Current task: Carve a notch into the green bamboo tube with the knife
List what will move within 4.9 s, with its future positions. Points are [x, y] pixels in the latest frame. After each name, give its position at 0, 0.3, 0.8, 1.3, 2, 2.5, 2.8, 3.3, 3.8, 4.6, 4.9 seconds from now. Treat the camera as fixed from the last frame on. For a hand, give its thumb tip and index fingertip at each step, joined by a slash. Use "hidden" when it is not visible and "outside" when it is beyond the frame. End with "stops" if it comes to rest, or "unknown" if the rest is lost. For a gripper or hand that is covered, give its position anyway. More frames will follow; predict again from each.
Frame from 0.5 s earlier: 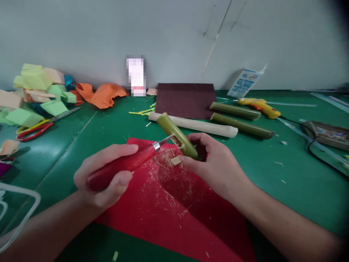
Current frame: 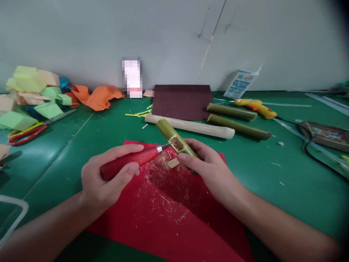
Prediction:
red-handled carving knife: [135, 159] [139, 153] [145, 154] [146, 158] [146, 172] [152, 186] [150, 185] [155, 186] [157, 189] [148, 173] [136, 152]
left hand: [137, 160]/[140, 148] [134, 149]/[140, 143] [143, 149]/[148, 148] [143, 150]/[146, 153] [150, 173]/[153, 162] [153, 187]/[160, 165] [151, 187]/[160, 165] [156, 183]/[168, 164] [162, 185]/[171, 163] [159, 176]/[164, 155] [140, 149]/[146, 145]
right hand: [177, 153]/[175, 145] [180, 156]/[179, 140] [180, 156]/[178, 143] [178, 160]/[174, 146] [183, 157]/[178, 141] [182, 155]/[178, 140] [182, 154]/[178, 140] [181, 154]/[178, 140] [180, 154]/[176, 143] [181, 153]/[175, 140] [180, 154]/[175, 137]

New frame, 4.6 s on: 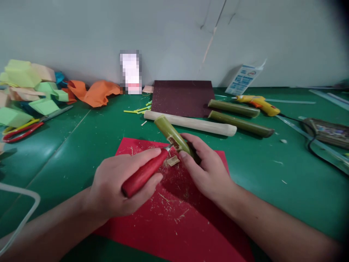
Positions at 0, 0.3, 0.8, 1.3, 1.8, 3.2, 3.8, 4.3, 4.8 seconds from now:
red-handled carving knife: [146, 172] [134, 150] [141, 152] [144, 154] [143, 154] [131, 166] [138, 170] [134, 170] [131, 170]
notched green bamboo tube: [177, 140] [174, 140] [170, 145] [171, 142] [169, 140] [173, 157] [195, 157] [183, 158] [178, 158]
left hand: [158, 174]/[163, 152] [138, 146]/[145, 142] [138, 144]/[136, 162] [135, 142]/[116, 169] [133, 141]/[114, 168] [147, 160]/[143, 157] [133, 158]/[132, 158] unknown
right hand: [181, 151]/[176, 137] [180, 152]/[175, 134] [178, 156]/[171, 137] [181, 154]/[171, 137] [180, 154]/[171, 136] [171, 156]/[164, 150] [181, 148]/[196, 161] [161, 146]/[165, 140] [171, 128]/[169, 141]

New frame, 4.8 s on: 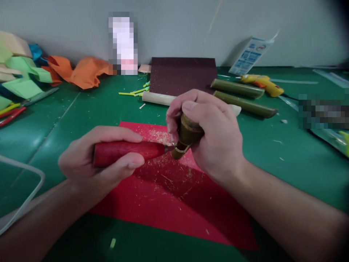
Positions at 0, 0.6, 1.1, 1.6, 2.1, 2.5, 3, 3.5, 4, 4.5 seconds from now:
red-handled carving knife: [134, 151] [141, 142] [142, 145] [147, 159] [147, 164] [148, 167] [152, 166] [161, 170] [151, 170] [152, 172]
notched green bamboo tube: [187, 135] [193, 137] [196, 136] [199, 134] [207, 135] [210, 135] stops
left hand: [146, 149]/[137, 140] [138, 118]/[133, 131] [144, 130]/[137, 136] [151, 169]/[158, 150] [149, 169]/[157, 157] [149, 170]/[159, 156] [152, 172]/[159, 170] [164, 174]/[172, 162] [150, 176]/[161, 164] [156, 177]/[163, 168]
right hand: [178, 102]/[177, 117] [189, 93]/[190, 128] [189, 100]/[194, 130] [193, 102]/[194, 129] [196, 111]/[208, 124] [193, 107]/[206, 129] [192, 111]/[209, 128] [195, 105]/[210, 124] [192, 106]/[205, 127] [196, 104]/[210, 123]

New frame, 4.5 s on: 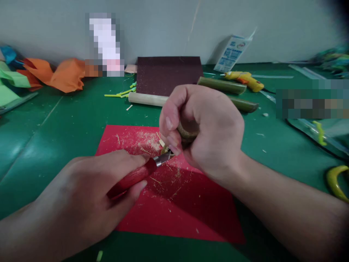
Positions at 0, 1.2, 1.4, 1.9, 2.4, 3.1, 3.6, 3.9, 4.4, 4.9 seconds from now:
red-handled carving knife: [136, 176] [135, 179] [138, 178] [147, 172] [139, 177] [147, 176] [146, 167] [140, 177] [137, 171] [137, 173]
notched green bamboo tube: [186, 135] [186, 134] [187, 134] [185, 141] [182, 139] [184, 139] [182, 139] [183, 139] [181, 138] [180, 140]
left hand: [140, 181]/[148, 171] [131, 179]/[148, 164] [136, 178]/[148, 168] [147, 178]/[155, 164] [140, 180]/[150, 165] [145, 180]/[152, 163] [146, 172]/[158, 155] [141, 183]/[152, 162] [135, 176]/[154, 160] [140, 176]/[156, 162]
right hand: [171, 104]/[183, 123] [173, 102]/[180, 128] [172, 103]/[181, 127] [176, 104]/[181, 124] [178, 107]/[181, 126] [178, 103]/[184, 124] [174, 108]/[181, 128] [176, 107]/[183, 127] [169, 106]/[180, 125] unknown

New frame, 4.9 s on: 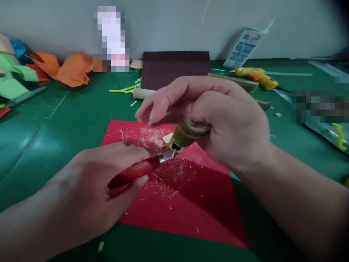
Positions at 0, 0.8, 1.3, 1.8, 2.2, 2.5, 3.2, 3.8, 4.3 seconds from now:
red-handled carving knife: [140, 169] [132, 162] [134, 162] [138, 161] [145, 161] [133, 158] [133, 163] [140, 166] [139, 161]
left hand: [142, 172]/[160, 159] [132, 165]/[151, 153] [134, 165]/[147, 156] [138, 164]/[151, 154] [144, 165]/[159, 151] [135, 162]/[146, 147] [132, 169]/[148, 155] [141, 171]/[154, 155] [140, 170]/[154, 154]

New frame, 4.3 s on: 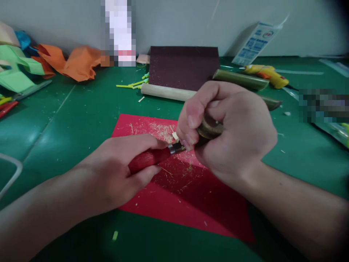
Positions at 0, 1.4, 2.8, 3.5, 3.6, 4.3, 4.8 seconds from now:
red-handled carving knife: [153, 156] [152, 158] [158, 153] [160, 159] [162, 159] [170, 150] [149, 137]
notched green bamboo tube: [205, 132] [200, 130] [210, 126] [210, 130] [211, 130] [216, 124] [218, 117]
left hand: [154, 165]/[167, 150] [159, 163]/[174, 140] [167, 158]/[176, 141] [167, 163]/[176, 144] [166, 166]/[175, 145] [175, 153]/[177, 140] [159, 143]/[153, 122]
right hand: [195, 107]/[206, 122] [203, 109]/[203, 113] [219, 69]/[223, 109] [215, 83]/[210, 121] [218, 82]/[210, 120] [225, 76]/[219, 114] [251, 49]/[261, 83]

